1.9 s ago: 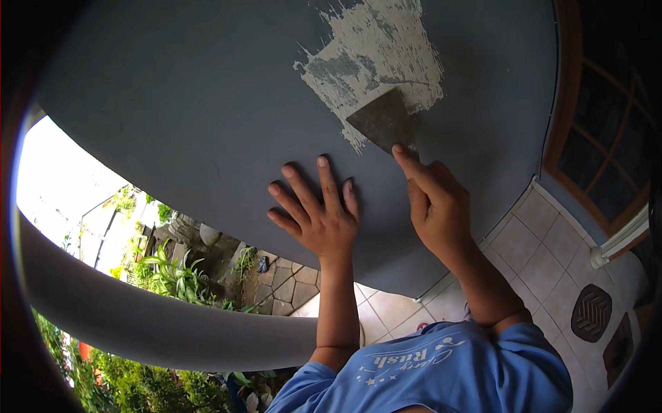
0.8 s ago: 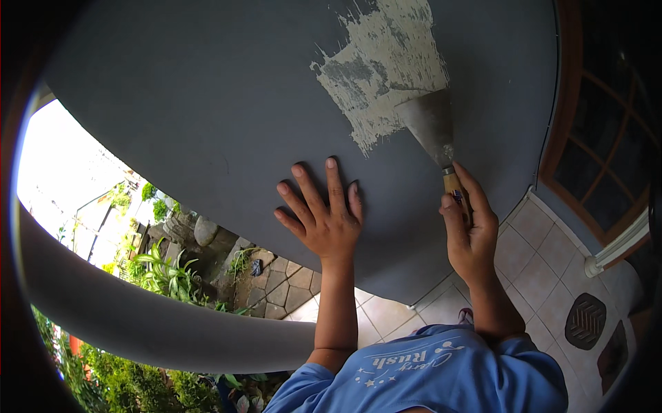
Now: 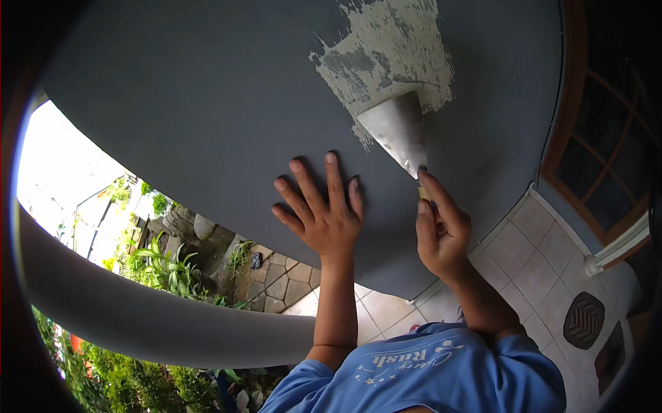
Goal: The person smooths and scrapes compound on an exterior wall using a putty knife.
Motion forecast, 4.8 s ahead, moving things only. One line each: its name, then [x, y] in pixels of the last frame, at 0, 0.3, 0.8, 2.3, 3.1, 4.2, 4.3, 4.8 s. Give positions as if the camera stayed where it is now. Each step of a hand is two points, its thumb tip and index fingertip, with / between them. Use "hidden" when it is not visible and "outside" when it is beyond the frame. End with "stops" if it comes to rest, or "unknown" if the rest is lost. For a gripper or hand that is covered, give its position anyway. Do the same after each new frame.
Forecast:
metal putty knife with wooden handle: [409, 152] [409, 160] [412, 163] [391, 135] [405, 153] [403, 158] [406, 166] [390, 133]
left hand: [352, 180]/[322, 154] [352, 180]/[323, 155] [350, 180]/[321, 155] [353, 178]/[326, 152] [355, 219]/[331, 192] [345, 218]/[324, 194] stops
right hand: [424, 204]/[419, 174] [429, 207]/[426, 177] [428, 210]/[426, 183] [406, 188]/[404, 157] [420, 207]/[417, 176] [421, 208]/[419, 178] [419, 212]/[416, 183] [407, 185]/[406, 156]

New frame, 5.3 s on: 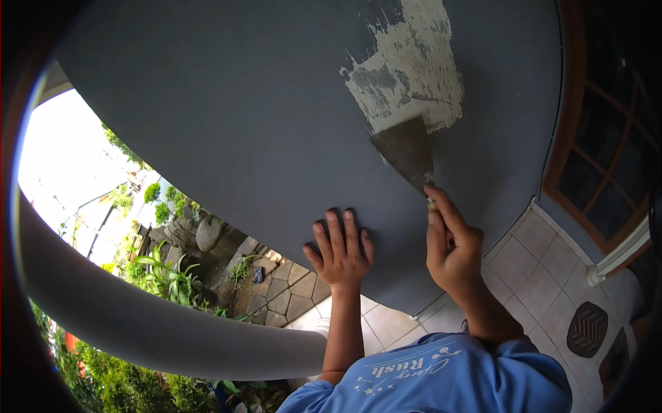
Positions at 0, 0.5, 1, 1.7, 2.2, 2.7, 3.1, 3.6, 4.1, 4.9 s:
metal putty knife with wooden handle: [417, 170] [420, 158] [422, 158] [420, 148] [426, 167] [423, 151] [424, 159] [421, 156] [426, 158] [426, 168]
left hand: [360, 231]/[342, 209] [362, 230]/[345, 207] [363, 229]/[345, 207] [364, 230]/[346, 208] [362, 232]/[345, 210] [363, 230]/[348, 207] [364, 230]/[346, 209] [362, 229]/[346, 207] [364, 240]/[343, 216] [360, 250]/[342, 222]
right hand: [430, 212]/[428, 184] [432, 203]/[431, 176] [437, 207]/[436, 178] [431, 199]/[431, 168] [437, 215]/[437, 184] [435, 198]/[435, 169] [436, 209]/[436, 178] [432, 207]/[433, 178] [438, 208]/[438, 177] [440, 216]/[438, 185]

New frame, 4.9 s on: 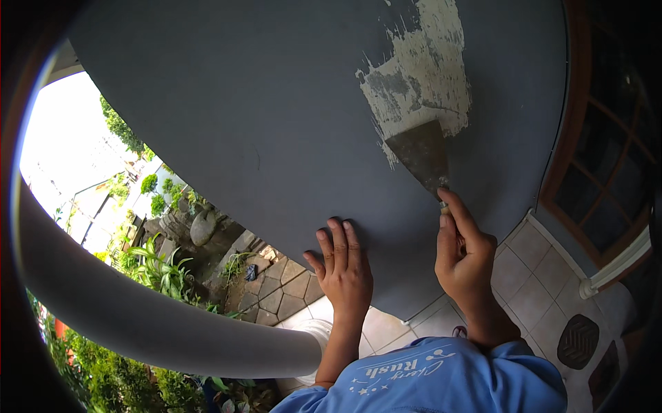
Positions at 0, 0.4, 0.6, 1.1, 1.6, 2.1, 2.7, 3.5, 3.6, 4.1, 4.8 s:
metal putty knife with wooden handle: [431, 172] [432, 166] [430, 159] [432, 171] [430, 165] [432, 164] [424, 158] [391, 200] [369, 205] [386, 200] [388, 201]
right hand: [442, 221]/[442, 190] [441, 212]/[442, 183] [443, 211]/[445, 182] [439, 216]/[439, 189] [439, 212]/[440, 185] [443, 213]/[444, 184] [435, 204]/[435, 175] [431, 238]/[413, 210] [445, 170]/[426, 149] [421, 10]/outside [439, 45]/[430, 5]

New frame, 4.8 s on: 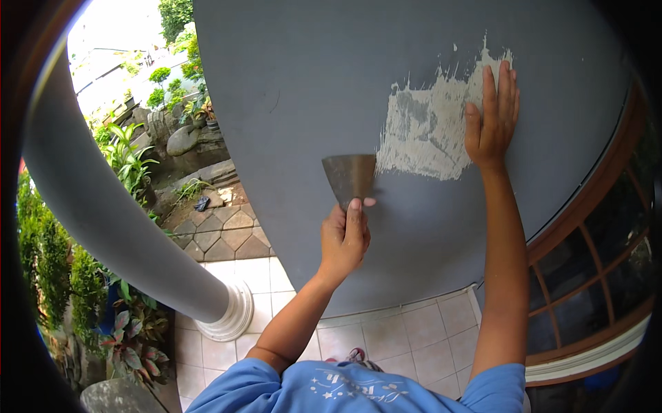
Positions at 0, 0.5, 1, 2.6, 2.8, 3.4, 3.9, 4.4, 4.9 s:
metal putty knife with wooden handle: [353, 197] [354, 207] [365, 207] [363, 154] [367, 182] [365, 154] [370, 164] [368, 182] [364, 174]
left hand: [358, 196]/[372, 200] [363, 205]/[370, 204] [373, 207]/[377, 193] [375, 155]/[387, 153] [376, 172]/[384, 171] [378, 150]/[387, 154] [385, 152]/[393, 153] [379, 167]/[388, 169] [377, 166]/[385, 168]
right hand: [468, 100]/[482, 67] [469, 96]/[482, 63] [461, 94]/[476, 60] [456, 92]/[469, 57] stops

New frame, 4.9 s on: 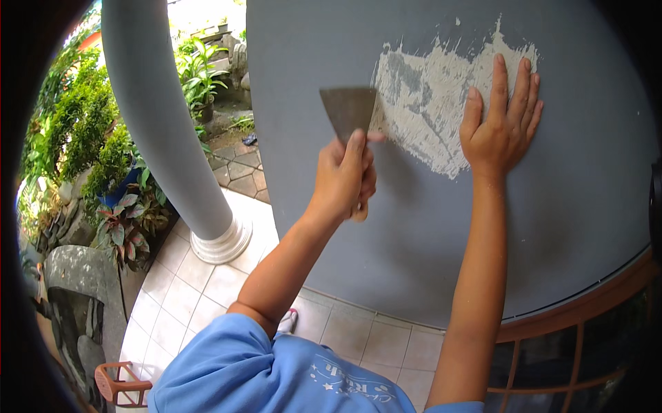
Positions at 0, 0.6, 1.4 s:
metal putty knife with wooden handle: [352, 132] [348, 127] [358, 105]
left hand: [364, 128]/[379, 138] [359, 129]/[376, 137] [366, 109]/[383, 121]

